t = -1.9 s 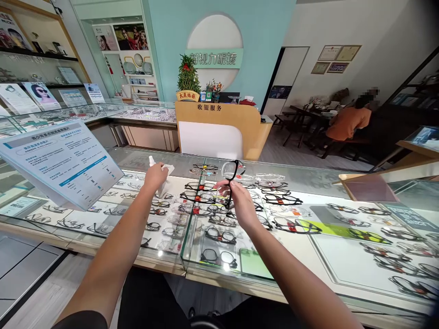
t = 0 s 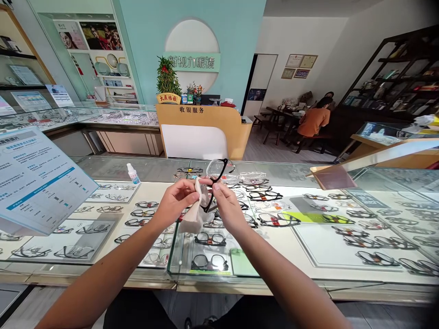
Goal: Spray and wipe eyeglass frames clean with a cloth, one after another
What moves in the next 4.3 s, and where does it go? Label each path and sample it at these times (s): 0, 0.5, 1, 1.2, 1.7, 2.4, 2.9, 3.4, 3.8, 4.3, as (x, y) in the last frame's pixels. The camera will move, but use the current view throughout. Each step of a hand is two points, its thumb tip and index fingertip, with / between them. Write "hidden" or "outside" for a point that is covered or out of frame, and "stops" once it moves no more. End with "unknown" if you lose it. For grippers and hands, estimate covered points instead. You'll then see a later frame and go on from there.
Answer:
white cleaning cloth: (194, 210) (199, 213) (203, 213) (211, 203) (225, 155) (223, 143) (218, 149) (225, 147) (220, 151) (227, 149)
black-rimmed eyeglasses: (213, 183) (211, 183) (212, 178) (219, 150) (228, 119) (225, 124) (228, 121) (226, 123) (226, 122) (230, 122)
left hand: (202, 193)/(192, 195) (209, 207)/(201, 207) (210, 196)/(210, 183) (222, 169)/(215, 155) (232, 149)/(227, 133) (215, 126)/(219, 142) (231, 150)/(225, 142) (218, 132)/(221, 143) (229, 144)/(223, 138) (221, 138)/(224, 142)
right hand: (212, 183)/(197, 184) (211, 185)/(195, 186) (211, 181)/(198, 182) (219, 151)/(202, 154) (232, 117)/(213, 127) (226, 121)/(205, 135) (232, 115)/(212, 125) (228, 119)/(206, 128) (228, 118)/(210, 127) (232, 117)/(213, 129)

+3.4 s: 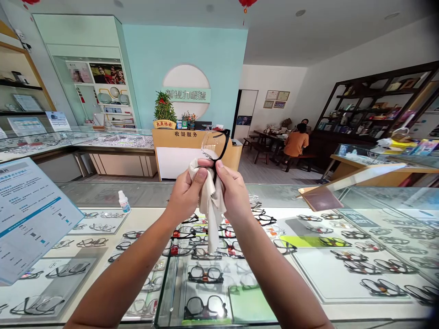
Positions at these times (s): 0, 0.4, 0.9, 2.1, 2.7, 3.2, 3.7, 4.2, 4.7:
white cleaning cloth: (210, 197) (207, 197) (210, 196) (196, 192) (194, 198) (197, 197) (196, 196) (197, 189) (196, 205)
black-rimmed eyeglasses: (215, 160) (214, 160) (218, 160) (208, 178) (209, 178) (208, 179) (205, 185) (210, 180) (204, 183)
left hand: (208, 168)/(212, 174) (218, 178)/(214, 170) (211, 172)/(215, 173) (204, 179)/(197, 173) (195, 169)/(195, 178) (207, 177)/(197, 172) (197, 160)/(191, 174) (204, 182)/(200, 171) (192, 160)/(189, 178)
right hand: (216, 158)/(198, 163) (216, 158)/(201, 163) (219, 157)/(204, 165) (207, 177)/(204, 197) (208, 177)/(205, 197) (207, 176)/(205, 196) (200, 184)/(197, 199) (210, 175)/(207, 197) (201, 182)/(199, 204)

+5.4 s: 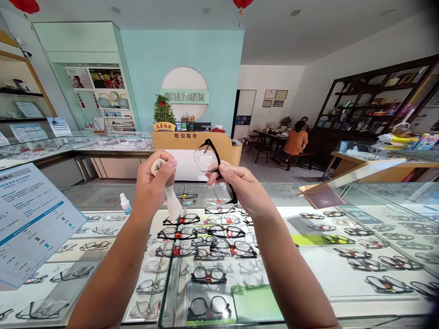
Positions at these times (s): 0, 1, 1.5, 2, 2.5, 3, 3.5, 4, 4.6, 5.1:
white cleaning cloth: (169, 192) hidden hidden (139, 228) (164, 187) (174, 187) (176, 193) (158, 174) (157, 170) (165, 171)
black-rimmed eyeglasses: (217, 170) (214, 172) (214, 171) (219, 173) (220, 182) (220, 189) (223, 193) (202, 162) (201, 156) (202, 154)
right hand: (218, 164)/(208, 185) (214, 167)/(205, 188) (214, 167)/(205, 189) (219, 167)/(211, 192) (221, 180)/(219, 207) (220, 190)/(220, 216) (225, 187)/(225, 217) (223, 177)/(232, 148) (215, 169)/(227, 143) (215, 167)/(227, 146)

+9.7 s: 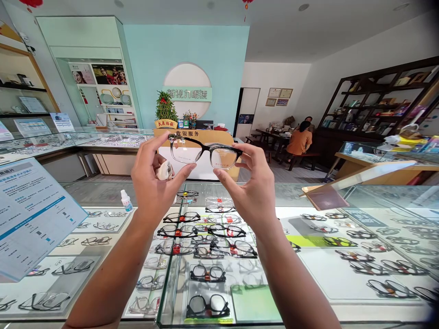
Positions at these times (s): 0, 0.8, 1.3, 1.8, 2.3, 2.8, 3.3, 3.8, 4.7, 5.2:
white cleaning cloth: (165, 171) (165, 171) (168, 169) (169, 169) (168, 170) (167, 172) (167, 173) (171, 174) (171, 181) (173, 183)
right hand: (219, 168)/(232, 147) (219, 168)/(232, 145) (220, 167)/(233, 141) (222, 167)/(244, 130) (245, 152)/(237, 141) (246, 149)/(235, 144) (249, 150)/(233, 146) (253, 148)/(233, 148) (244, 152)/(233, 156) (266, 153)/(262, 145)

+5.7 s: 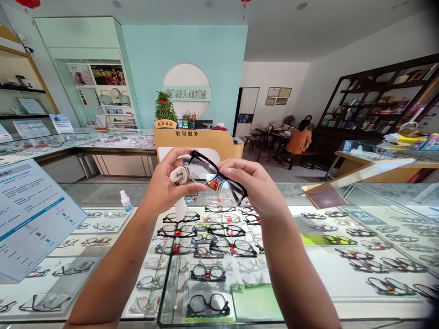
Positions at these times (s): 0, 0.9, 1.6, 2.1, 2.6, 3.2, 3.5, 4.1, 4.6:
white cleaning cloth: (179, 185) (183, 188) (172, 179) (182, 196) (183, 199) (183, 194) (182, 194) (180, 185) (179, 195)
black-rimmed eyeglasses: (217, 175) (206, 156) (184, 184) (185, 204) stops
translucent-framed eyeglasses: hidden hidden hidden hidden hidden (186, 199) (186, 196) (199, 179) (203, 166)
left hand: (210, 187)/(194, 153) (212, 172)/(208, 168) (177, 187)/(174, 187) (180, 209)/(179, 205) (184, 207)/(181, 202) (185, 202)/(182, 196) (184, 200)/(182, 194) (195, 181)/(193, 182) (205, 172)/(199, 172)
right hand: (221, 167)/(219, 175) (212, 167)/(204, 165) (222, 166)/(220, 179) (223, 165)/(222, 180) (218, 166)/(217, 181) (215, 168)/(216, 182) (215, 168)/(216, 181) (204, 185)/(213, 197) (205, 174)/(206, 181)

